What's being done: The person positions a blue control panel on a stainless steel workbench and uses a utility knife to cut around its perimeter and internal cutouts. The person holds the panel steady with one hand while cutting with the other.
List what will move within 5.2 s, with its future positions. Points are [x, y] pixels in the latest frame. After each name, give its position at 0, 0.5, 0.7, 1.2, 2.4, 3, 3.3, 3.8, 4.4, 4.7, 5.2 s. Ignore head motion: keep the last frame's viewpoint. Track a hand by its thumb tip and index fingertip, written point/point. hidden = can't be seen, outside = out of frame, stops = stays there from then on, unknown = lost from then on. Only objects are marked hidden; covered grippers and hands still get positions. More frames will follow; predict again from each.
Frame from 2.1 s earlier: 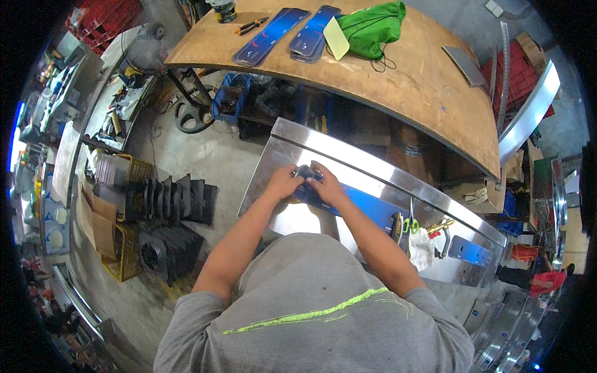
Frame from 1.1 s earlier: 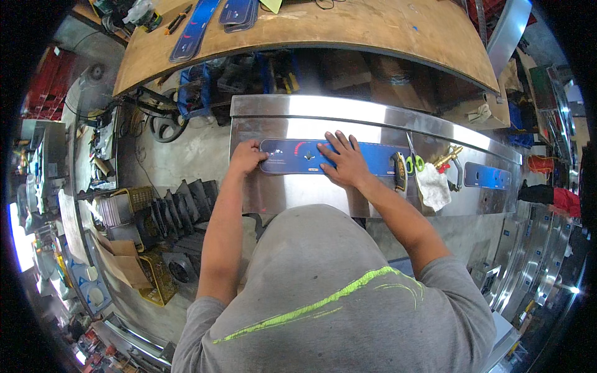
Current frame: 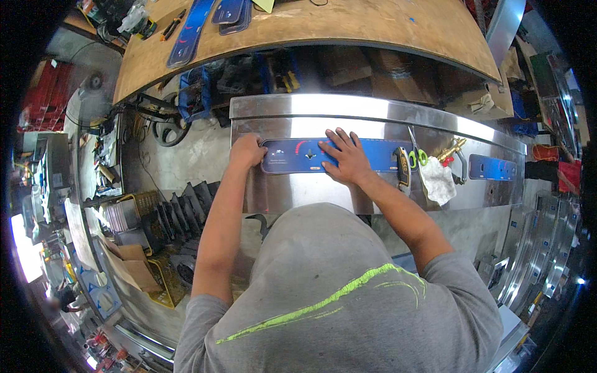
black and yellow utility knife: [404, 168] [404, 168] [404, 168] [404, 168] [435, 162] [435, 169] stops
white rag: [437, 182] [437, 182] [437, 182] [437, 182] [452, 187] [446, 185] stops

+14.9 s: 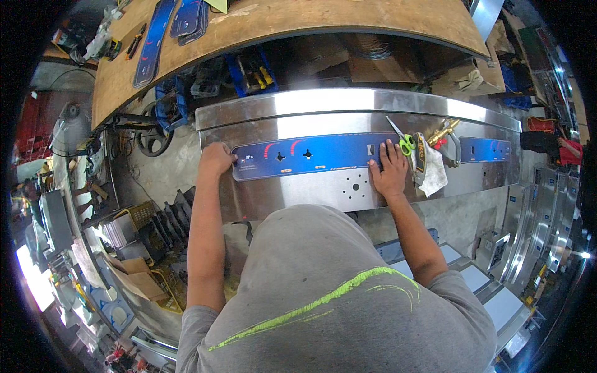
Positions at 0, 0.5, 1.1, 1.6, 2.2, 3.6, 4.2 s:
left hand: [235, 159]/[223, 156] [235, 166]/[236, 150] [237, 169]/[233, 149] [235, 156]/[229, 145] [233, 157]/[227, 153] stops

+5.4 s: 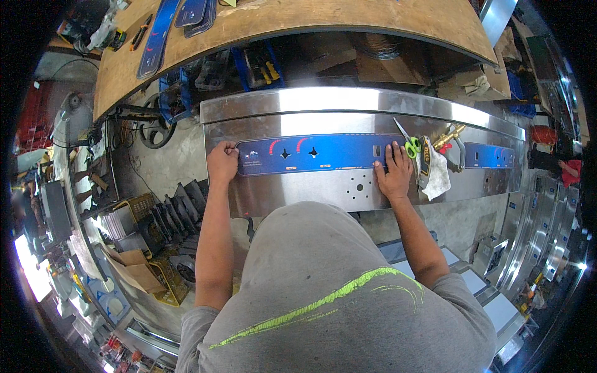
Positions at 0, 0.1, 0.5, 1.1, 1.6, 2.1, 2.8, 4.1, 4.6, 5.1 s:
left hand: [235, 150]/[232, 145] [235, 150]/[232, 145] [235, 150]/[232, 145] [235, 155]/[231, 145] [239, 164]/[239, 146] [243, 171]/[235, 145] [238, 163]/[239, 145] [266, 163]/[255, 137] [287, 160]/[283, 129] [311, 154]/[311, 128]

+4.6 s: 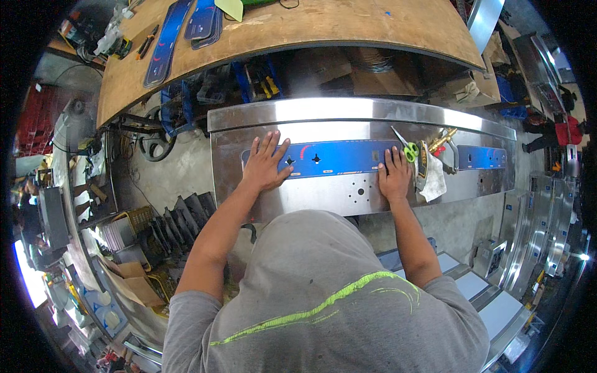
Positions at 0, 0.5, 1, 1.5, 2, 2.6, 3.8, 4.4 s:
left hand: [291, 168]/[286, 140] [314, 163]/[313, 138] [316, 171]/[314, 146] [312, 168]/[312, 145] [318, 168]/[320, 146] [363, 168]/[368, 155] [367, 166]/[365, 160] [366, 165]/[366, 155]
right hand: [381, 165]/[388, 151] [382, 166]/[388, 150] [379, 168]/[386, 152] [377, 169]/[383, 155] [402, 153]/[404, 144] [404, 157]/[405, 147] [378, 177]/[379, 163] [377, 177]/[378, 163]

